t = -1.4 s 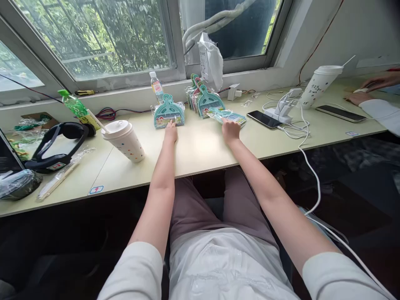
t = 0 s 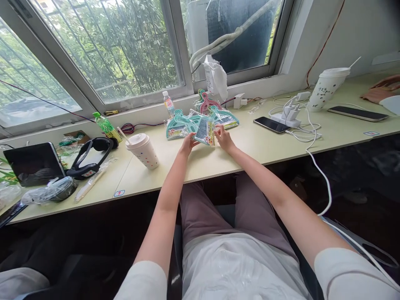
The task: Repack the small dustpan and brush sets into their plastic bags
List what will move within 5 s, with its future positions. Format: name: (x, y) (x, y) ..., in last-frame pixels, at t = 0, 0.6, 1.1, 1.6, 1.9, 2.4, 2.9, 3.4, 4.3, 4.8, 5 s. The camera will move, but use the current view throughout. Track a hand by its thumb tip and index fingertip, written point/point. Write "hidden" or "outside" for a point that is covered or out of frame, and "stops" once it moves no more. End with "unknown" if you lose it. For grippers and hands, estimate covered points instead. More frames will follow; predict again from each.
small teal dustpan: (202, 129) (204, 128) (202, 127) (206, 130) (209, 131) (218, 124) (212, 130) (213, 144) (219, 147) (223, 145) (227, 146)
small teal brush: (199, 128) (202, 126) (200, 126) (204, 128) (208, 129) (215, 124) (209, 129) (209, 139) (254, 144) (256, 141) (244, 139)
colorful paper label: (211, 132) (214, 133) (241, 131) (275, 128) stops
clear plastic bag: (202, 130) (205, 128) (202, 128) (205, 129) (205, 130) (172, 124) (162, 141) stops
left hand: (196, 133)/(197, 133) (197, 133)/(198, 134) (194, 132)/(195, 132) (198, 131)/(201, 132) (198, 131)/(205, 135) (170, 133)/(172, 131) (202, 132)/(204, 133) (204, 128)/(209, 134) (201, 139)/(200, 146) (208, 143)/(203, 150) (213, 141)/(210, 149)
right hand: (213, 130)/(213, 127) (215, 133)/(220, 129) (229, 123)/(229, 118) (216, 131)/(220, 130) (217, 131)/(217, 130) (226, 124)/(227, 125) (220, 128)/(221, 126) (207, 133)/(214, 132) (244, 141)/(251, 135) (245, 134)/(253, 133) (235, 135)/(240, 133)

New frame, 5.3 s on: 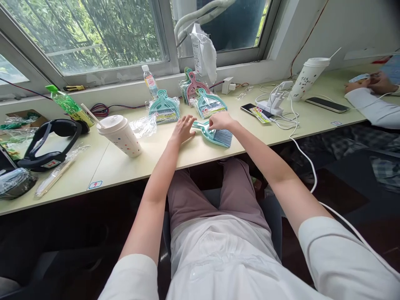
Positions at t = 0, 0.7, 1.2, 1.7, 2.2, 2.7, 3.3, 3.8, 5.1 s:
small teal dustpan: (214, 135) (212, 135) (210, 135) (201, 124) (200, 124) (194, 120) (189, 111) (194, 114) (196, 117)
small teal brush: (212, 133) (211, 133) (209, 134) (199, 120) (199, 121) (191, 117) (186, 110) (191, 112) (193, 114)
colorful paper label: (260, 115) (260, 115) (260, 115) (260, 115) (245, 114) (198, 121) (197, 116) (203, 118) (204, 120)
left hand: (196, 131)/(198, 122) (193, 130)/(199, 128) (194, 125)/(199, 119) (198, 123)/(196, 119) (194, 122)/(193, 121) (192, 116)/(193, 118) (189, 123)/(182, 112) (194, 124)/(189, 113) (195, 125)/(191, 116)
right hand: (209, 130)/(211, 128) (202, 131)/(205, 129) (201, 129)/(203, 126) (219, 111)/(218, 104) (249, 117)/(246, 118) (202, 118)/(196, 120) (205, 115)/(204, 107) (201, 122)/(204, 116) (202, 122)/(204, 117)

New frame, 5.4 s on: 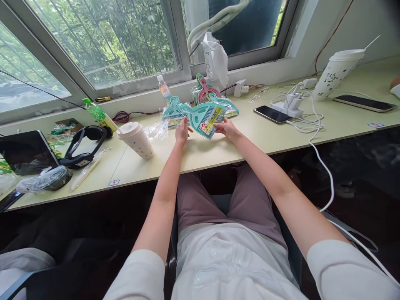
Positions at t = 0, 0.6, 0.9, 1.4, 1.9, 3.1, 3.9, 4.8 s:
small teal dustpan: (206, 118) (210, 117) (212, 119) (207, 121) (203, 126) (205, 118) (209, 112) (204, 117)
small teal brush: (202, 117) (207, 116) (209, 118) (204, 120) (200, 126) (202, 116) (207, 109) (202, 115)
clear plastic bag: (156, 131) (167, 109) (170, 115) (167, 135) (172, 113) (188, 102) (193, 104) (194, 107)
left hand: (188, 119)/(190, 120) (164, 119)/(167, 112) (172, 123)/(177, 123) (177, 133)/(176, 131) (173, 122)/(174, 116) (185, 114)/(182, 112) (199, 120)/(202, 118) (195, 119)/(200, 118)

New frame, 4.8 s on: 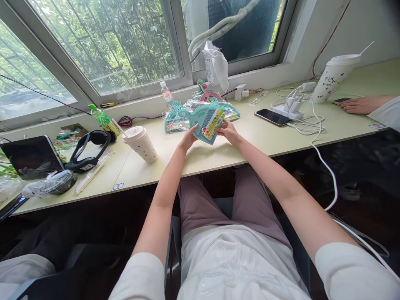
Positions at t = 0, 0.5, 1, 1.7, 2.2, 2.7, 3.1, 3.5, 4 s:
clear plastic bag: (198, 112) (197, 113) (198, 117) (202, 120) (205, 123) stops
left hand: (199, 124)/(203, 123) (201, 122)/(199, 118) (207, 130)/(201, 121) (205, 134)/(204, 123) (207, 137)/(206, 130) (203, 132)/(200, 121) stops

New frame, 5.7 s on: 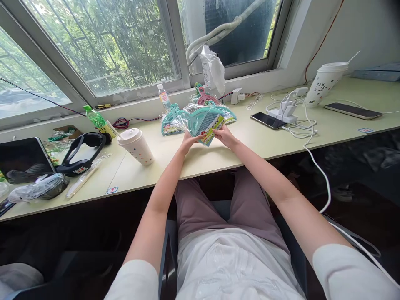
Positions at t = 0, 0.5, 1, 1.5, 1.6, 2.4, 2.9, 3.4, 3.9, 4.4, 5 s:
small teal dustpan: (205, 124) (208, 123) (210, 119) (210, 119) (211, 119) (204, 131) (205, 131) (205, 130) (205, 131) (208, 130) (211, 109)
small teal brush: (202, 122) (205, 120) (207, 117) (207, 117) (208, 117) (202, 125) (205, 125) (204, 125) (202, 126) (206, 126) (209, 107)
colorful paper label: (212, 129) (214, 127) (216, 124) (218, 122) (219, 122) (212, 131) (213, 128) (209, 124) (209, 126) (211, 131) (214, 115)
clear plastic bag: (201, 120) (204, 119) (205, 113) (207, 117) (209, 115) (202, 129) (203, 129) (203, 128) (202, 130) (206, 129) (211, 109)
left hand: (205, 134)/(198, 124) (200, 132)/(198, 127) (196, 126)/(195, 120) (205, 129)/(210, 129) (200, 126)/(193, 123) (207, 137)/(212, 138) (215, 141)/(218, 133) (214, 139)/(215, 126) (215, 138)/(215, 125) (208, 130)/(202, 124) (199, 122)/(202, 119)
right hand: (209, 130)/(214, 124) (211, 128)/(217, 122) (213, 127)/(217, 121) (212, 124)/(217, 121) (213, 124)/(218, 120) (210, 134)/(211, 127) (209, 134)/(210, 128) (208, 133)/(211, 129) (211, 135)/(210, 129) (212, 133)/(214, 127) (214, 118)/(219, 112)

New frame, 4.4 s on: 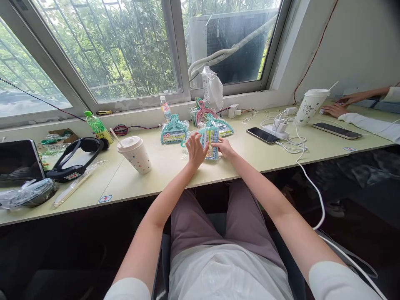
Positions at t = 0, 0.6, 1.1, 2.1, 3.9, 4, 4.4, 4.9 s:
small teal dustpan: (207, 142) (211, 122) (207, 132) (204, 130) (203, 139) (205, 139) (207, 140) (209, 140)
small teal brush: (206, 137) (209, 120) (205, 129) (202, 127) (202, 137) (204, 137) (206, 138) (208, 138)
colorful paper label: (210, 142) (213, 128) (209, 135) (207, 136) (204, 141) (206, 141) (209, 142) (211, 144)
clear plastic bag: (206, 140) (211, 122) (207, 132) (204, 130) (203, 139) (205, 139) (207, 140) (209, 140)
left hand: (207, 141)/(202, 135) (199, 133)/(201, 130) (201, 135)/(198, 134) (200, 137)/(196, 137) (193, 139)/(193, 138) (195, 141)/(196, 140) (201, 147)/(202, 145) (203, 148)/(201, 144)
right hand: (211, 144)/(212, 139) (213, 131)/(218, 125) (207, 136)/(211, 133) (207, 139)/(210, 134) (217, 139)/(219, 135) (218, 137)/(219, 134) (222, 134)/(220, 133) (222, 140)/(222, 133)

